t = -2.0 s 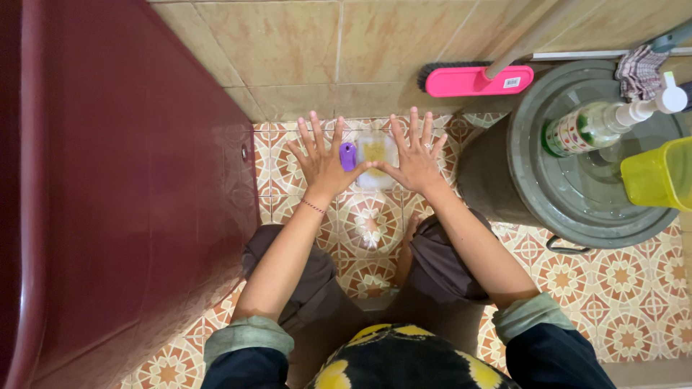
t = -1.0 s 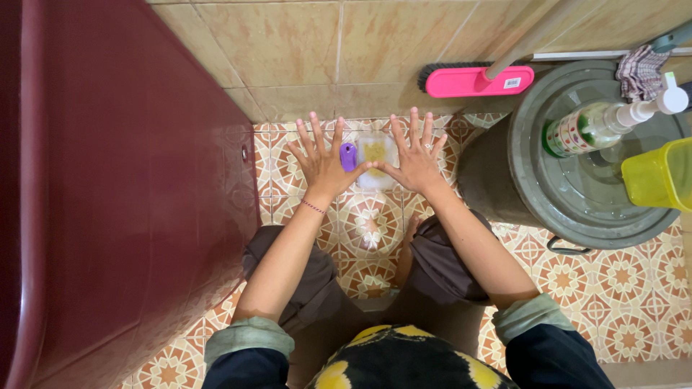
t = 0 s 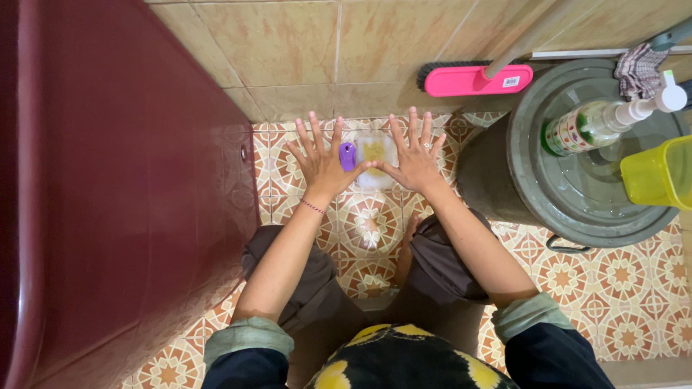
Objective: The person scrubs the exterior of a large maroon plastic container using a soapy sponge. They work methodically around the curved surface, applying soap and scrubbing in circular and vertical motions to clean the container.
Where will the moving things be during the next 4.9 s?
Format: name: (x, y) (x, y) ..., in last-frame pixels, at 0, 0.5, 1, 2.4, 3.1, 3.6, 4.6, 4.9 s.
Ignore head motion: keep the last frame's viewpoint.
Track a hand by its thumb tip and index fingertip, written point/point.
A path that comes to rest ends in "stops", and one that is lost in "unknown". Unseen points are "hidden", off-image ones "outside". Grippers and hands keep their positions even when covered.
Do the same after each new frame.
soapy yellow sponge: (373, 153) (373, 153) (373, 153) (373, 153) (373, 153) (367, 159) (382, 140) (384, 129)
left hand: (372, 165)/(339, 117) (371, 166)/(339, 116) (371, 165)/(339, 116) (361, 164)/(337, 119) (356, 187)/(336, 153) (358, 199)/(345, 163) (349, 179)/(340, 136) (345, 178)/(335, 131)
right hand: (372, 165)/(393, 117) (371, 165)/(392, 117) (371, 165)/(392, 117) (378, 160)/(388, 116) (376, 177)/(376, 145) (368, 185)/(357, 154) (370, 134)/(372, 133) (371, 124)/(377, 125)

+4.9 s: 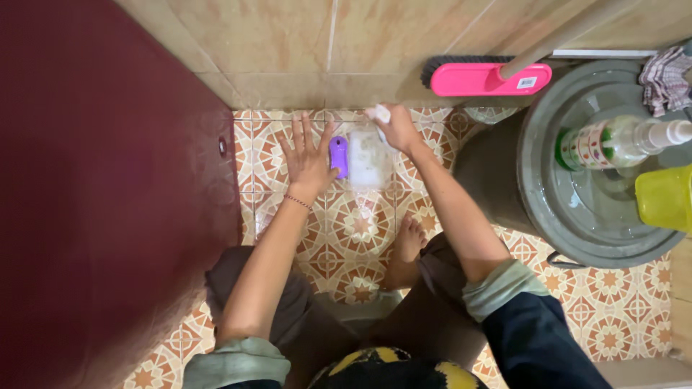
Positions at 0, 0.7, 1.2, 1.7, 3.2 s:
soapy yellow sponge: (383, 122) (389, 129) (382, 143) (369, 151) (398, 117)
left hand: (337, 173)/(329, 120) (347, 181)/(338, 129) (350, 163)/(343, 118) (340, 169)/(330, 132) (328, 181)/(313, 135)
right hand: (369, 115)/(375, 117) (382, 118)/(383, 122) (379, 155)/(381, 139) (365, 171)/(361, 143) (397, 112)/(395, 103)

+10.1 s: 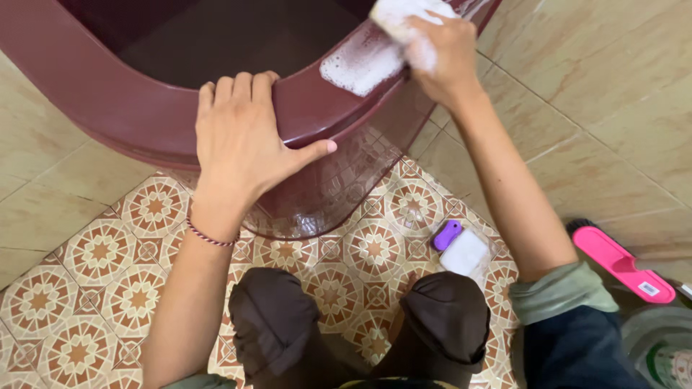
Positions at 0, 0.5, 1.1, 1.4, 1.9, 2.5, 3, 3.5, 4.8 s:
soapy yellow sponge: (409, 19) (373, 57) (384, 45) (323, 100) (363, 91) (414, 60) (460, 21) (475, 11) (416, 86)
left hand: (330, 149)/(268, 82) (329, 150)/(270, 88) (301, 144)/(271, 114) (278, 141)/(270, 112) (276, 134)/(272, 112) (261, 144)/(254, 117) (264, 137)/(250, 117) (264, 134)/(252, 115) (258, 136)/(248, 113)
right hand: (398, 44)/(393, 26) (358, 79)/(350, 61) (368, 61)/(348, 48) (327, 112)/(318, 90) (350, 110)/(342, 94) (408, 71)/(428, 49) (444, 46)/(454, 29) (457, 31)/(468, 16) (416, 100)/(421, 83)

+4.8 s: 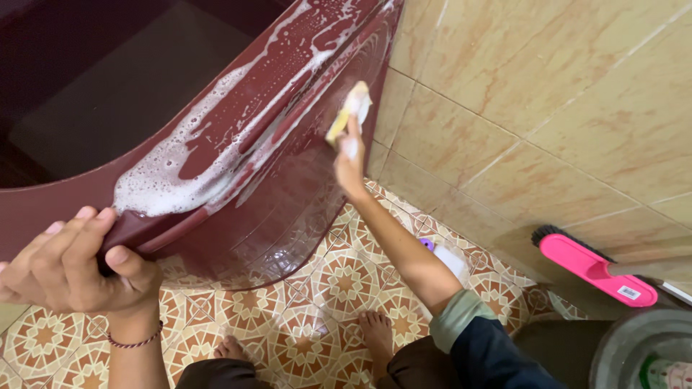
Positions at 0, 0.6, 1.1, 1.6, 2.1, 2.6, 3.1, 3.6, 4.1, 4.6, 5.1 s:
soapy yellow sponge: (348, 112) (357, 83) (332, 99) (317, 116) (300, 138) (287, 148) (270, 166) (253, 174) (224, 218) (154, 230) (111, 232)
left hand: (113, 250)/(110, 217) (115, 248)/(115, 219) (107, 252)/(110, 218) (112, 252)/(115, 218) (114, 249)/(118, 213) (108, 255)/(115, 216) (105, 257)/(110, 221) (99, 263)/(102, 229) (94, 278)/(101, 237) (51, 298)/(58, 251) (56, 294)/(61, 249)
right hand: (350, 128)/(355, 107) (353, 105)/(362, 83) (331, 110)/(352, 82) (312, 140)/(329, 114) (288, 168)/(309, 140) (272, 179)/(295, 148) (257, 198)/(284, 166) (244, 205)/(258, 166) (208, 239)/(209, 207) (145, 263)/(116, 226) (99, 248)/(95, 227)

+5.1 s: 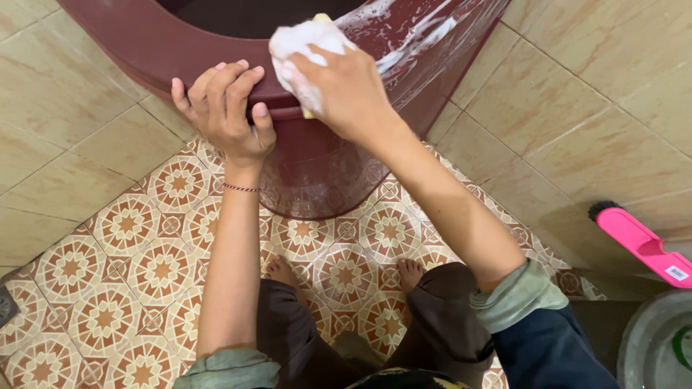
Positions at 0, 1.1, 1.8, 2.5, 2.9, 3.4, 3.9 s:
soapy yellow sponge: (310, 59) (355, 141) (382, 100) (411, 98) (408, 101) (428, 82) (459, 56)
left hand: (261, 99)/(258, 72) (254, 100)/(260, 74) (256, 97)/(261, 73) (254, 99)/(257, 77) (251, 99)/(253, 77) (252, 98)/(250, 78) (248, 95)/(242, 76)
right hand: (302, 68)/(295, 55) (331, 153)/(331, 137) (362, 114)/(391, 86) (399, 105)/(404, 85) (392, 111)/(400, 87) (413, 92)/(424, 73) (444, 69)/(446, 59)

